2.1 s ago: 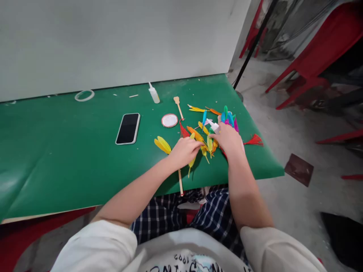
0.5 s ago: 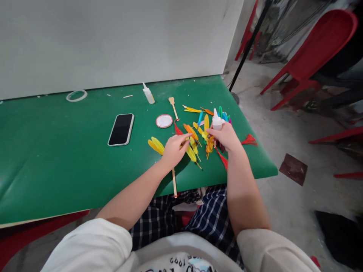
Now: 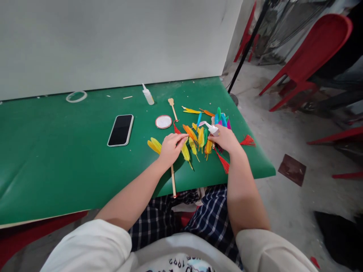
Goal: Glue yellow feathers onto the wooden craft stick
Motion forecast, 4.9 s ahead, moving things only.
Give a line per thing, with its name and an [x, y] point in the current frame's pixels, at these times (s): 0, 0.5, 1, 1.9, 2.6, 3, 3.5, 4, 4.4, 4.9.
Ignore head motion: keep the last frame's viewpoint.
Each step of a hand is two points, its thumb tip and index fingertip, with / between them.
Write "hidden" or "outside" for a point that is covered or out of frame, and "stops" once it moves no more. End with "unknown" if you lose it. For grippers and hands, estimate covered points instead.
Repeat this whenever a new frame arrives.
white glue bottle: [213, 130] [217, 127] [212, 126] [166, 179] [173, 173] [167, 180] [166, 177] [202, 156] [174, 174] [193, 153]
wooden craft stick with yellow feathers: [172, 169] [172, 169] [172, 169] [165, 163] [155, 161] [150, 165] [134, 163] [166, 144] [147, 169] [147, 167]
golden yellow feather: [208, 147] [207, 144] [198, 140] [153, 134] [151, 144] [151, 145] [126, 134] [130, 136] [147, 150] [152, 154]
pale yellow feather: [185, 152] [185, 152] [185, 152] [185, 152] [185, 152] [185, 152] [185, 152] [185, 152] [185, 152] [193, 161]
left hand: [186, 138]/[189, 136] [191, 143]/[193, 140] [195, 146]/[197, 138] [156, 133]/[154, 123] [154, 141]/[153, 131] [152, 142]/[152, 130] [127, 130]/[127, 119] [129, 133]/[132, 122] [149, 146]/[153, 135] [152, 151]/[156, 144]
right hand: [210, 137]/[212, 130] [209, 134]/[211, 131] [202, 135]/[205, 132] [173, 175]/[166, 173] [174, 169]/[168, 170] [169, 172]/[163, 173] [168, 169]/[161, 173] [197, 151]/[193, 150] [175, 169]/[170, 172] [192, 158]/[193, 154]

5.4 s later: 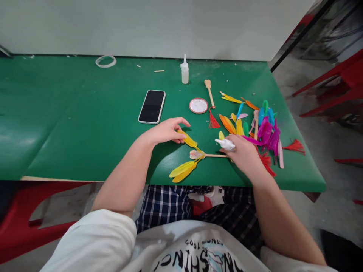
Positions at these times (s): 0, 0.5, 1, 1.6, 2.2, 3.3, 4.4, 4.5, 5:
white glue bottle: [226, 144] [218, 146] [217, 157] [205, 170] [206, 168] [205, 166] stops
pale yellow feather: [222, 138] [216, 138] [215, 132] stops
left hand: [188, 137]/[190, 128] [187, 139]/[189, 126] [186, 139]/[190, 126] [184, 134]/[185, 123] [190, 133]/[191, 126] [185, 132]/[184, 124] [178, 117]/[180, 113] [181, 121]/[184, 117] [193, 146]/[194, 145]
right hand: [224, 149]/[224, 143] [224, 145]/[215, 142] [214, 150]/[209, 147] [202, 166]/[199, 162] [205, 165]/[201, 163] [207, 164]/[201, 163] stops

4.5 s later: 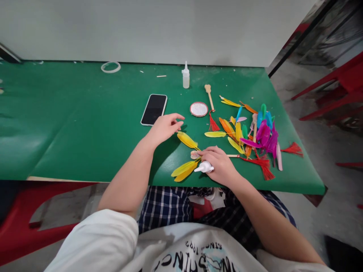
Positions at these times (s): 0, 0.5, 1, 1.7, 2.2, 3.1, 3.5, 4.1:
white glue bottle: [205, 167] [206, 166] [209, 164] [220, 159] [208, 167] [236, 137] [253, 127] [249, 125]
golden yellow feather: [187, 141] [189, 143] [191, 145] [192, 145] [186, 140] [195, 131] [195, 134] [208, 138]
left hand: [182, 124]/[185, 120] [193, 148]/[195, 147] [193, 148]/[195, 147] [194, 148]/[193, 146] [180, 124]/[181, 127] [195, 131]/[196, 130] [199, 133]/[204, 131] [201, 137]/[207, 137]
right hand: [206, 164]/[201, 163] [207, 164]/[200, 163] [207, 165]/[202, 162] [212, 157]/[211, 157] [207, 164]/[202, 163] [237, 135]/[230, 127] [256, 126]/[257, 121] [261, 109]/[258, 117]

